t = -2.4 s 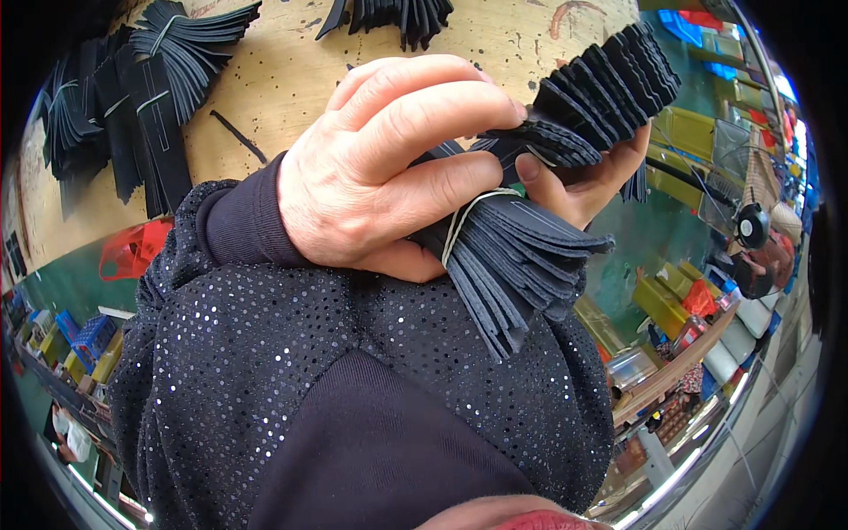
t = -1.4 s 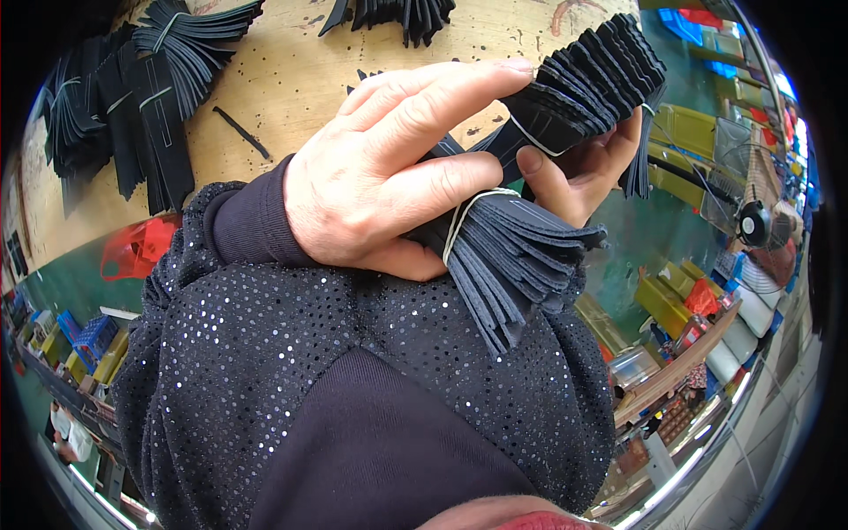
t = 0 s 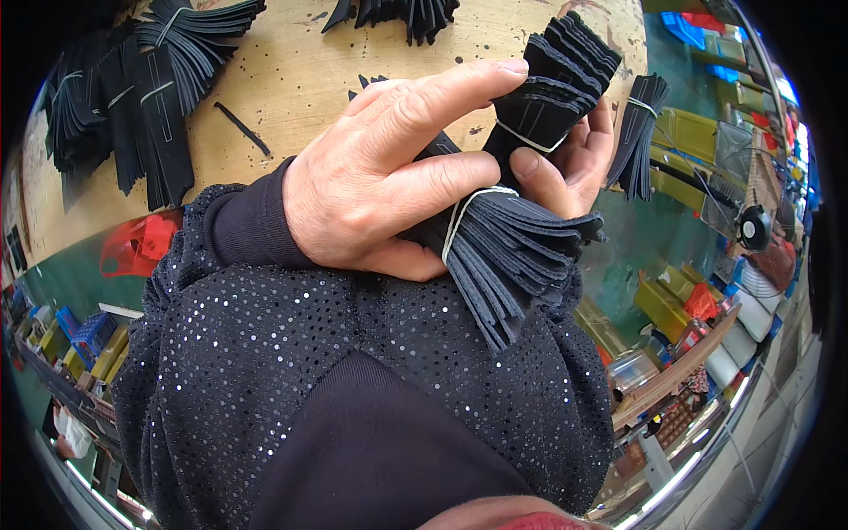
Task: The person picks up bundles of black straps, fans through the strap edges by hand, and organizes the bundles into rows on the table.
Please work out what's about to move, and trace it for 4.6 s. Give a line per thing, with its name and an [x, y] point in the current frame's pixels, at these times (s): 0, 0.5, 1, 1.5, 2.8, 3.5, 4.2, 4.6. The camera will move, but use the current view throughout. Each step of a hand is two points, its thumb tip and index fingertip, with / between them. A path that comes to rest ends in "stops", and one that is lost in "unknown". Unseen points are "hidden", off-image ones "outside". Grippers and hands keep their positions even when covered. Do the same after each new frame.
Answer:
banded bundle of black straps: [488, 238] [480, 228] [503, 279] [522, 287] [523, 297] [523, 295] [516, 291] [514, 280]
banded bundle of black straps: [550, 99] [573, 90] [601, 95] [607, 92] [610, 94] [605, 86] [598, 79] [595, 71]
left hand: [447, 254]/[480, 163] [440, 246]/[471, 158] [435, 283]/[475, 178] [414, 285]/[482, 199] [421, 274]/[483, 191] [420, 275]/[487, 194] [417, 273]/[490, 191] [418, 262]/[481, 174]
right hand: [522, 155]/[589, 84] [500, 146]/[630, 103] [483, 145]/[646, 128] [495, 127]/[652, 118] [467, 146]/[642, 123] [458, 141]/[638, 116] [462, 141]/[632, 111] [474, 139]/[633, 108]

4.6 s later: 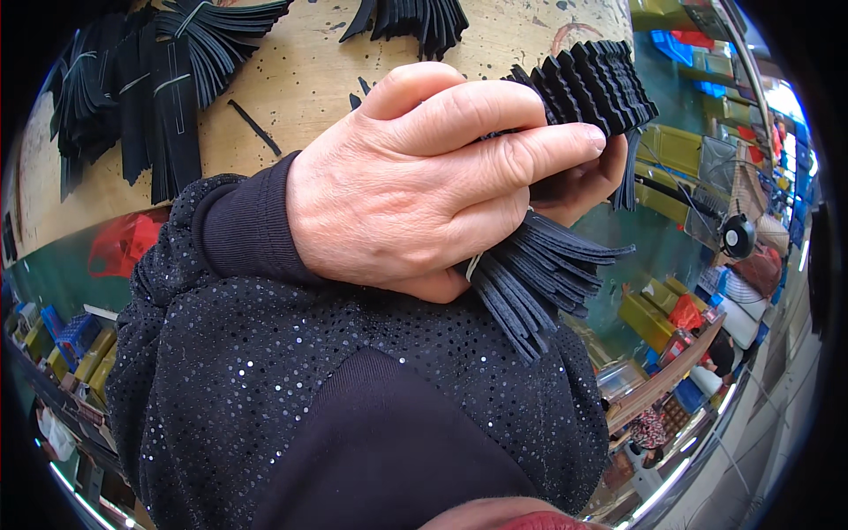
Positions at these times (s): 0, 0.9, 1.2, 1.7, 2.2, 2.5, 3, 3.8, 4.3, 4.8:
banded bundle of black straps: [519, 269] [518, 241] [511, 243] [494, 248] [244, 90] [206, 127] [199, 138] [207, 146] [206, 150] [208, 158]
banded bundle of black straps: [590, 91] [571, 77] [567, 76] [551, 69] [541, 22] outside [439, 11] stops
banded bundle of black straps: [411, 20] [411, 20] [411, 20] [411, 20] [411, 20] [411, 20] outside [451, 120] [439, 127] [440, 137]
left hand: [432, 255]/[492, 176] [431, 240]/[485, 162] [423, 237]/[476, 159] [395, 247]/[462, 167] [252, 119]/[253, 64] [181, 123]/[220, 92] [173, 132]/[214, 110] [200, 200]/[222, 108] [200, 200]/[219, 112] [199, 204]/[220, 119]
right hand: [483, 147]/[620, 124] [481, 132]/[610, 112] [472, 131]/[600, 111] [488, 123]/[585, 111] [543, 16]/[617, 13] outside outside [368, 191]/[468, 87] [364, 201]/[457, 95] [361, 215]/[453, 104]

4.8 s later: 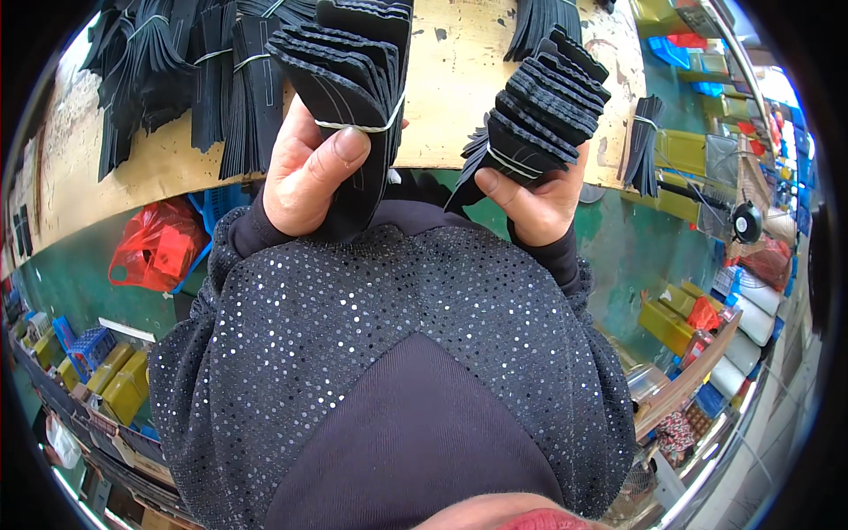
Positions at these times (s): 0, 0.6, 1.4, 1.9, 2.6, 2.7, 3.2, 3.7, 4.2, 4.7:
banded bundle of black straps: [358, 103] [367, 101] [371, 94] [369, 89] [366, 85] [368, 85] [369, 80] [403, 83] [397, 79] [383, 43]
banded bundle of black straps: [537, 119] [556, 137] [554, 133] [549, 126] [544, 124] [543, 125] [538, 114] [528, 87] [505, 73] [439, 35]
left hand: [348, 141]/[367, 75] [359, 137]/[377, 80] [364, 127]/[381, 73] [364, 120]/[381, 70] [363, 115]/[381, 70] [363, 115]/[381, 69] [368, 107]/[383, 71] [404, 166]/[395, 56] [399, 155]/[398, 62] [411, 64]/[387, 23]
right hand: [474, 179]/[544, 96] [487, 191]/[539, 114] [488, 191]/[543, 110] [484, 187]/[539, 105] [479, 185]/[545, 98] [479, 186]/[544, 101] [479, 179]/[540, 96] [510, 126]/[561, 81] [502, 134]/[531, 65] [396, 110]/[402, 36]

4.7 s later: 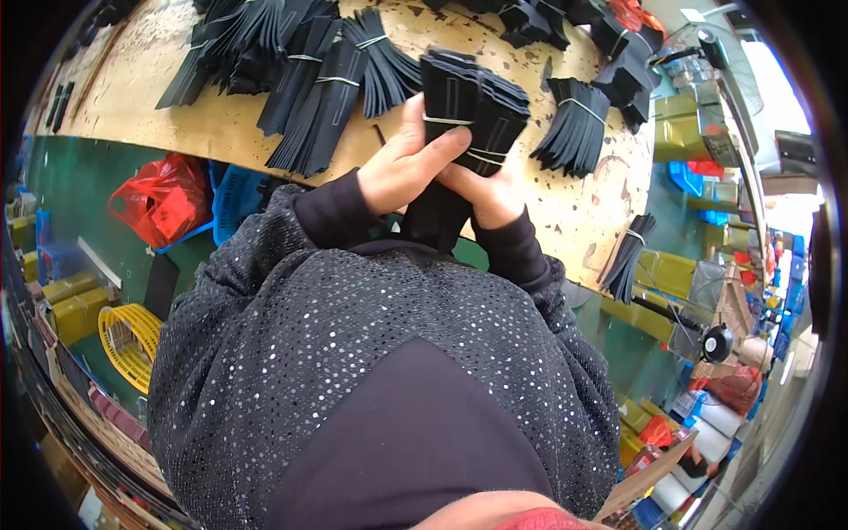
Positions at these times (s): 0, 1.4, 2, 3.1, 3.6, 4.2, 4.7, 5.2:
banded bundle of black straps: [447, 113] [525, 100] [400, 115] [387, 122] [488, 110] [537, 110] [537, 93] [502, 87]
banded bundle of black straps: [493, 126] [593, 110] [559, 99] [571, 133] stops
left hand: [462, 137]/[454, 97] [474, 87]/[468, 39] [364, 75]/[445, 84] [404, 221]/[383, 42] [511, 101]/[469, 27] [546, 103]/[516, 41] [538, 122]/[521, 60] [533, 123]/[502, 66]
right hand: [437, 168]/[462, 112] [581, 121]/[618, 116] [561, 115]/[598, 107] [419, 216]/[455, 93] [545, 141]/[561, 121] [584, 177]/[600, 160] [570, 155]/[608, 139] [549, 117]/[569, 95]

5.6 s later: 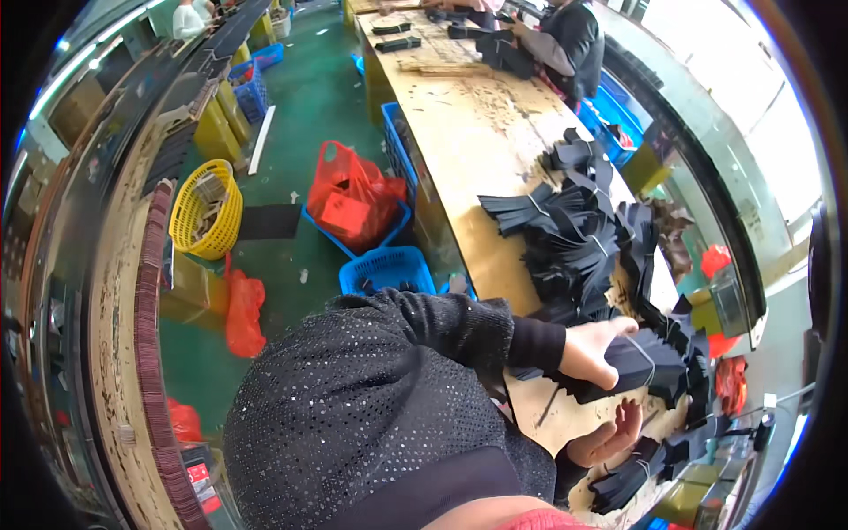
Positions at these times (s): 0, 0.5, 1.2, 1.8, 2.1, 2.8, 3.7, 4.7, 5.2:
banded bundle of black straps: [633, 360] [618, 265] [451, 86] [443, 94] [447, 88] [433, 93] stops
banded bundle of black straps: [633, 477] [633, 477] [633, 477] [633, 477] [633, 477] [647, 468] [645, 463] [639, 442] [633, 308]
banded bundle of black straps: [620, 477] [620, 477] [620, 477] [620, 477] [620, 477] [634, 462] [614, 462] [605, 443] [610, 314]
left hand: [607, 380]/[635, 327] [622, 256]/[632, 222] [454, 109]/[442, 80] [425, 110]/[429, 86] [432, 99]/[435, 77] [532, 340]/[580, 311] [585, 491]/[632, 449] [586, 467]/[621, 426] [592, 390]/[604, 306]
right hand: [616, 426]/[639, 407] [586, 403]/[602, 395] [517, 433]/[563, 419] [522, 428]/[561, 419] [518, 430]/[559, 413] [626, 463]/[659, 484] [596, 467]/[636, 479] [579, 447]/[623, 456] [579, 330]/[644, 333]

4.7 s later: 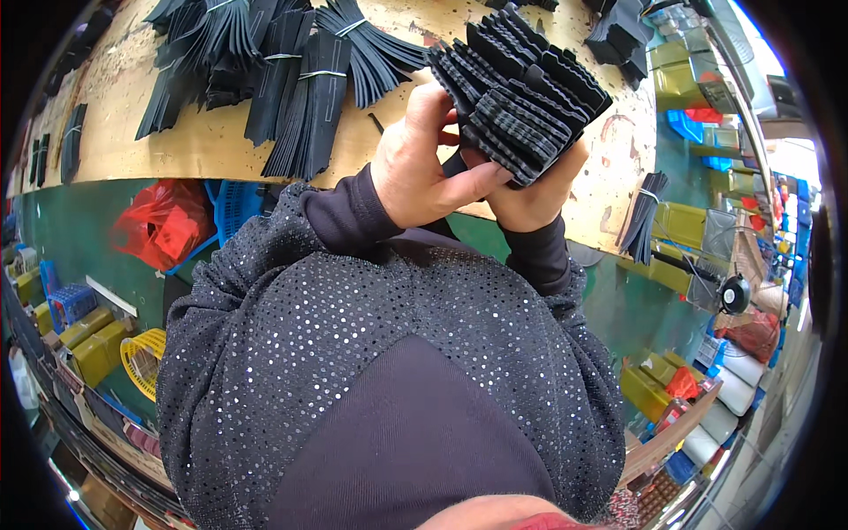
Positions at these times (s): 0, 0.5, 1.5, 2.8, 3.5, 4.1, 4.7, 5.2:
banded bundle of black straps: [541, 77] [245, 4] [111, 109] [84, 163] stops
banded bundle of black straps: [497, 119] [256, 38] [115, 131] [77, 168] stops
bundle of black straps with white markings: [314, 103] hidden hidden [327, 81] [357, 99] [343, 145] [334, 175] [273, 171]
fanned bundle of black straps: [371, 50] [371, 50] [371, 50] [371, 50] [418, 118] [429, 122] [407, 146] [375, 154]
left hand: [500, 177]/[475, 89] [322, 128]/[194, 71] [103, 98]/[111, 102] [350, 108]/[306, 56] [375, 146]/[322, 81] [367, 213]/[307, 119] [360, 226]/[313, 147] [311, 192]/[301, 144]
right hand: [467, 159]/[543, 111] [254, 97]/outside [99, 141]/[107, 127] [412, 16]/outside [393, 89]/[375, 76] [409, 189]/[390, 121] [366, 244]/[343, 188] [384, 246]/[336, 150]

